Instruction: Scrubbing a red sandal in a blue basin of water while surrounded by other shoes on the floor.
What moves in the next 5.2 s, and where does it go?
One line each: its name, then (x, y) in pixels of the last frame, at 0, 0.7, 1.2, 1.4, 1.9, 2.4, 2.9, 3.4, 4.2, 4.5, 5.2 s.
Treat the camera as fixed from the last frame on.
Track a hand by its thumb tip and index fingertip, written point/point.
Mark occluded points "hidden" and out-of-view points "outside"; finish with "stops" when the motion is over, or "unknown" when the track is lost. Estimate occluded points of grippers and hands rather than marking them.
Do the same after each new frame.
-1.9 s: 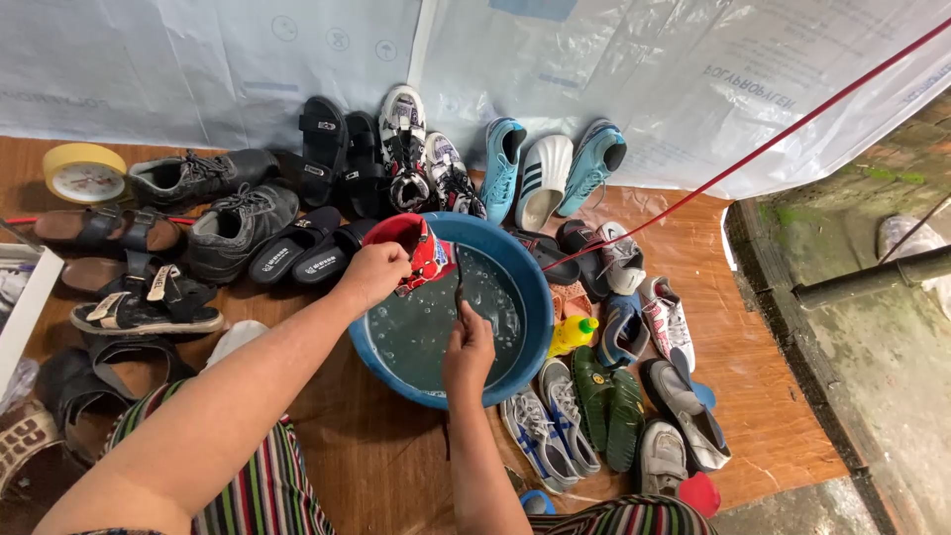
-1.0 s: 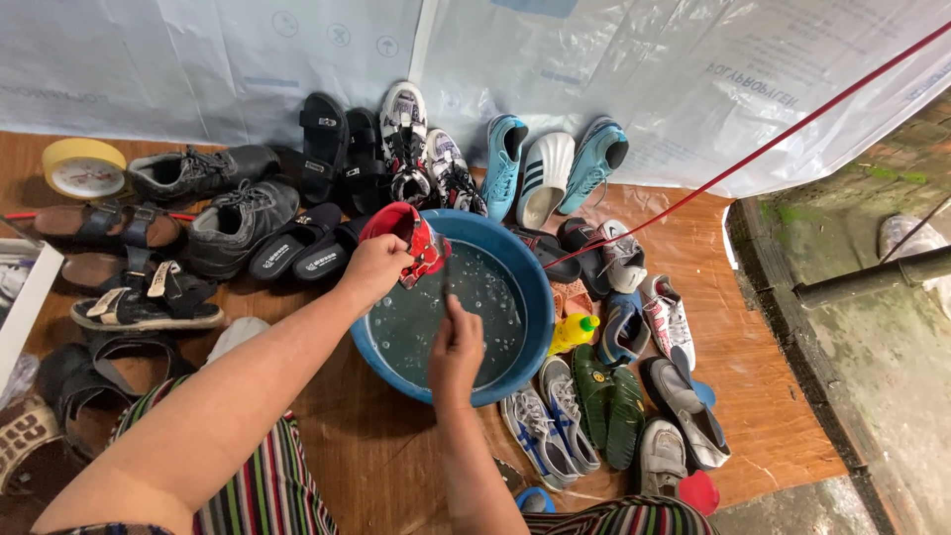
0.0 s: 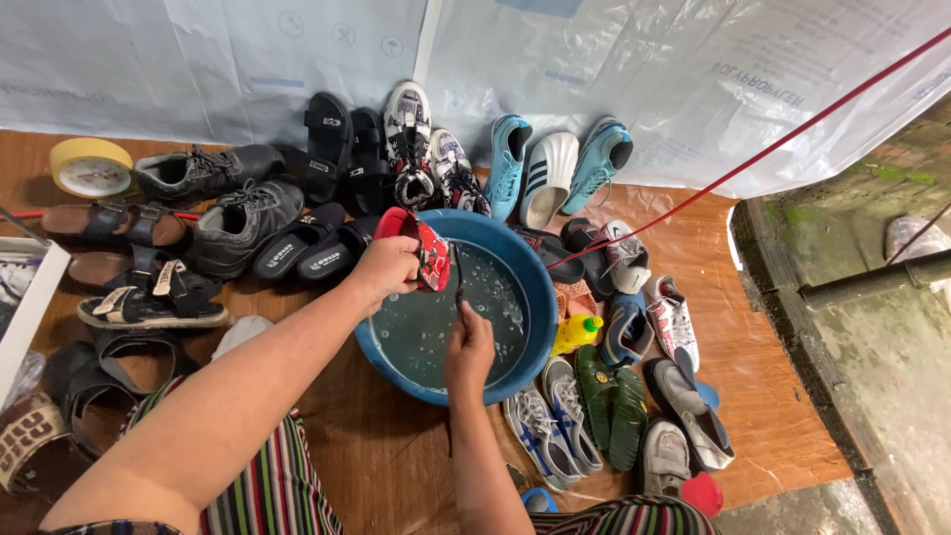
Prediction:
thin black scrubbing brush: (459, 279) (453, 356) (456, 278) (462, 275) (468, 281) (479, 281) (468, 276) (437, 273) (435, 275) (435, 277) (455, 324)
left hand: (418, 275)/(419, 245) (417, 265)/(415, 239) (412, 267)/(418, 245) (416, 273)/(423, 254) (411, 271)/(424, 263) (411, 273)/(425, 269) (414, 268)/(427, 254) (416, 261)/(418, 240) (417, 245)/(411, 227) (418, 230)/(415, 222) (411, 205)/(407, 228)
right hand: (459, 327)/(461, 303) (471, 372)/(469, 373) (462, 320)/(462, 290) (461, 325)/(466, 299) (469, 326)/(471, 307) (480, 326)/(482, 306) (472, 320)/(473, 293) (446, 328)/(446, 300) (445, 331)/(445, 303) (444, 330)/(444, 303) (467, 366)/(461, 360)

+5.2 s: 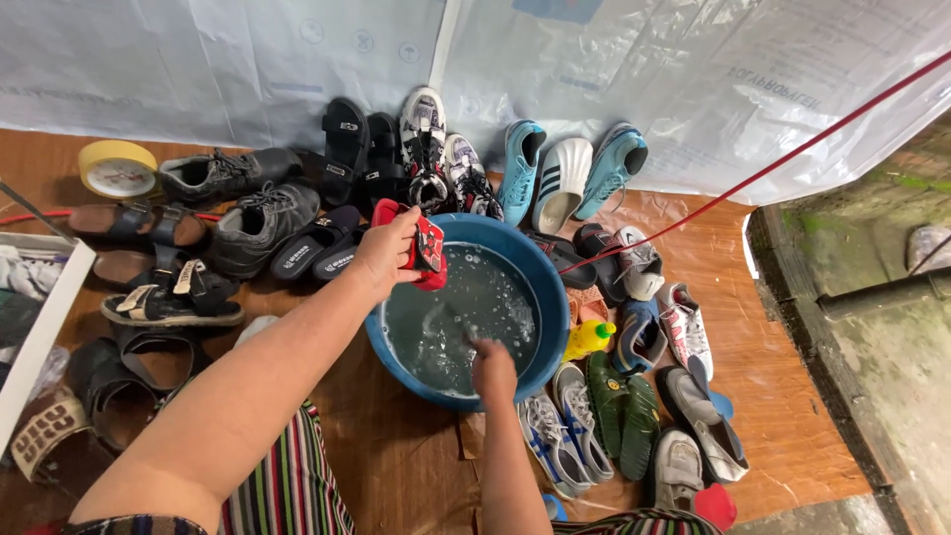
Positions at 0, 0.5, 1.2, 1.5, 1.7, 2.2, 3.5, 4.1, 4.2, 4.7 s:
red Spider-Man slide sandal: (419, 245) (425, 253) (435, 274) (431, 273) (440, 282) (430, 246) (422, 245) (440, 249) stops
thin black scrubbing brush: (462, 327) (465, 283) (480, 277) (463, 285) (481, 281) (454, 295) (461, 290) (462, 282) (460, 282) (481, 284)
left hand: (422, 207)/(418, 230) (431, 213)/(425, 239) (443, 217)/(432, 253) (447, 229)/(431, 257) (459, 234)/(440, 264) (417, 192)/(419, 234) (420, 200)/(415, 229) (440, 263)/(434, 251) (443, 263)/(437, 250) (445, 272)/(442, 257)
right hand: (474, 369)/(467, 363) (460, 345)/(452, 327) (494, 326)/(493, 299) (483, 330)/(480, 304) (498, 327)/(496, 300) (476, 334)/(473, 310) (474, 339)/(473, 315) (475, 330)/(474, 302) (476, 328)/(475, 302) (483, 333)/(487, 306)

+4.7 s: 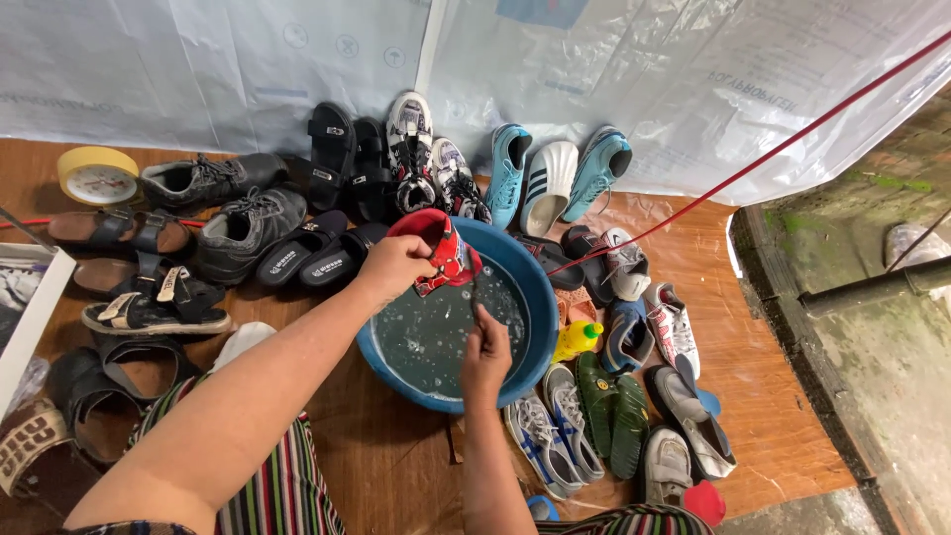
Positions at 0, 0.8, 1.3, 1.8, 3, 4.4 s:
thin black scrubbing brush: (474, 284) (481, 286) (493, 298) (446, 357) (446, 286) (479, 286)
left hand: (437, 273)/(434, 258) (433, 282)/(438, 271) (431, 280)/(434, 271) (433, 241)/(422, 243) (429, 212)/(422, 240) (429, 270)/(430, 268)
right hand: (476, 333)/(480, 306) (480, 328)/(485, 305) (491, 336)/(494, 315) (468, 373)/(462, 370) (461, 332)/(460, 303) (486, 335)/(487, 311)

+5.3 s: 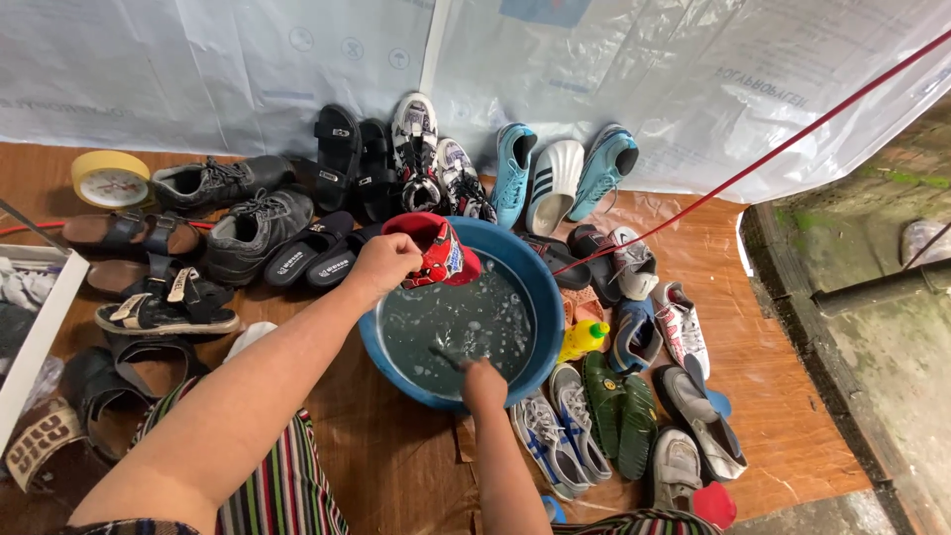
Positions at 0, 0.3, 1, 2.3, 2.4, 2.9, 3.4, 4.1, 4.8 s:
thin black scrubbing brush: (449, 358) (485, 286) (470, 282) (450, 369) (462, 350) (496, 291) (474, 281) (459, 274) (473, 282)
right hand: (472, 375)/(462, 373) (498, 332)/(495, 307) (469, 329)/(471, 304) (468, 377)/(463, 376) (470, 363)/(462, 357) (503, 334)/(503, 307) (480, 329)/(482, 296) (465, 323)/(468, 289) (473, 328)/(478, 299)

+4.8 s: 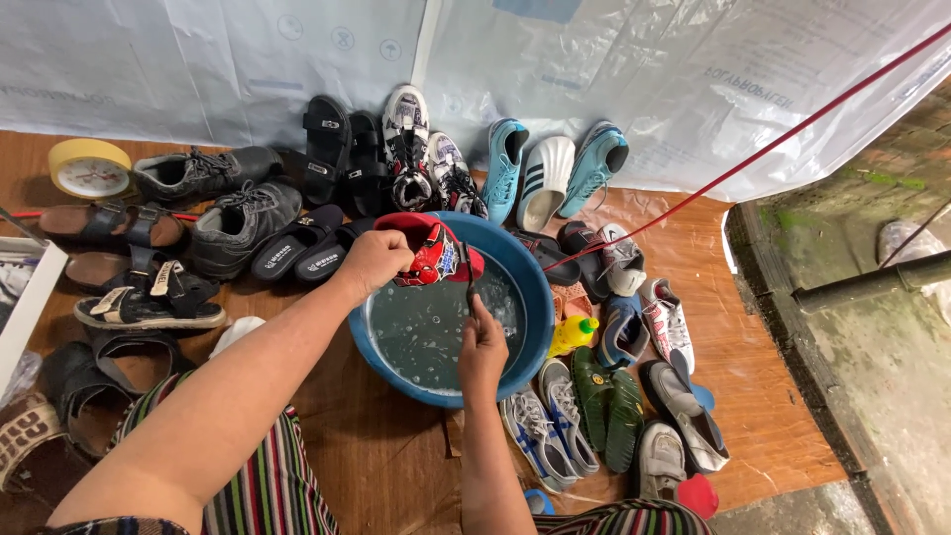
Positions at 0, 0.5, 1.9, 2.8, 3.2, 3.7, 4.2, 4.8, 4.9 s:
red Spider-Man slide sandal: (429, 250) (424, 249) (425, 247) (421, 247) (421, 246) (419, 233) stops
thin black scrubbing brush: (470, 278) (484, 286) (464, 276) (480, 287) (488, 299) (451, 347) (499, 270) (456, 297) (456, 299)
left hand: (409, 268)/(406, 269) (406, 270)/(404, 271) (408, 267)/(404, 268) (407, 262)/(400, 263) (401, 262)/(395, 261) (391, 243)/(389, 238) stops
right hand: (470, 325)/(475, 295) (488, 331)/(488, 306) (464, 326)/(468, 295) (480, 333)/(485, 303) (489, 334)/(492, 307) (471, 371)/(460, 362) (498, 318)/(500, 292) (462, 337)/(462, 311) (465, 338)/(463, 314)

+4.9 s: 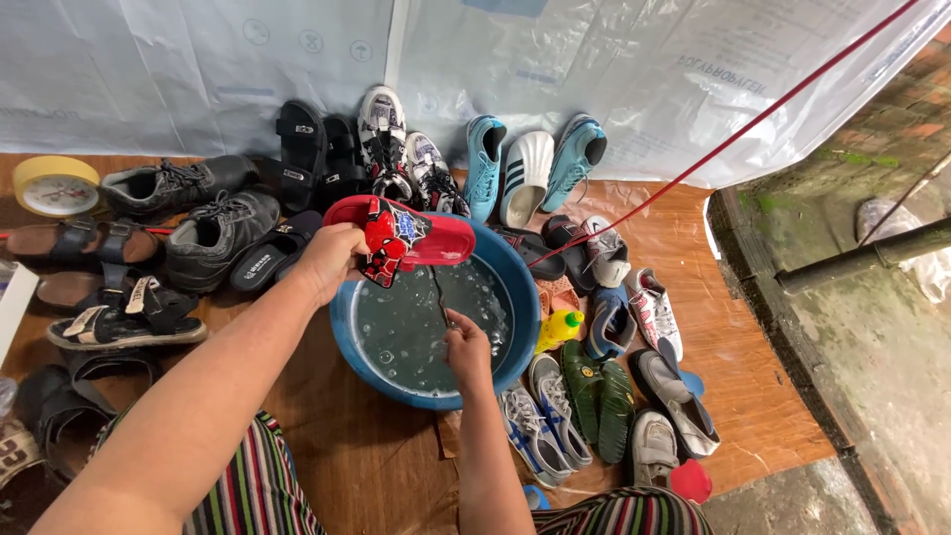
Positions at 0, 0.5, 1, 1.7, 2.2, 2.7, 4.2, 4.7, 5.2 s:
red Spider-Man slide sandal: (398, 235) (382, 241) (393, 255) (391, 254) (385, 252) (376, 244) (403, 269) (404, 275) (386, 226)
thin black scrubbing brush: (440, 297) (447, 319) (447, 286) (447, 283) (460, 316) (453, 280) (443, 323) (469, 308) (479, 286)
left hand: (370, 246)/(367, 239) (367, 237)/(366, 228) (378, 244)/(377, 235) (372, 242)/(373, 229) (366, 242)/(369, 228) (374, 241)/(371, 226) (394, 278)/(411, 274) (404, 282)/(399, 289) (377, 247)/(396, 241)
right hand: (451, 336)/(448, 312) (460, 354)/(451, 335) (450, 333)/(453, 303) (454, 327)/(455, 297) (484, 349)/(473, 330) (470, 326)/(469, 304) (472, 349)/(464, 339) (488, 338)/(479, 327) (490, 327)/(489, 305)

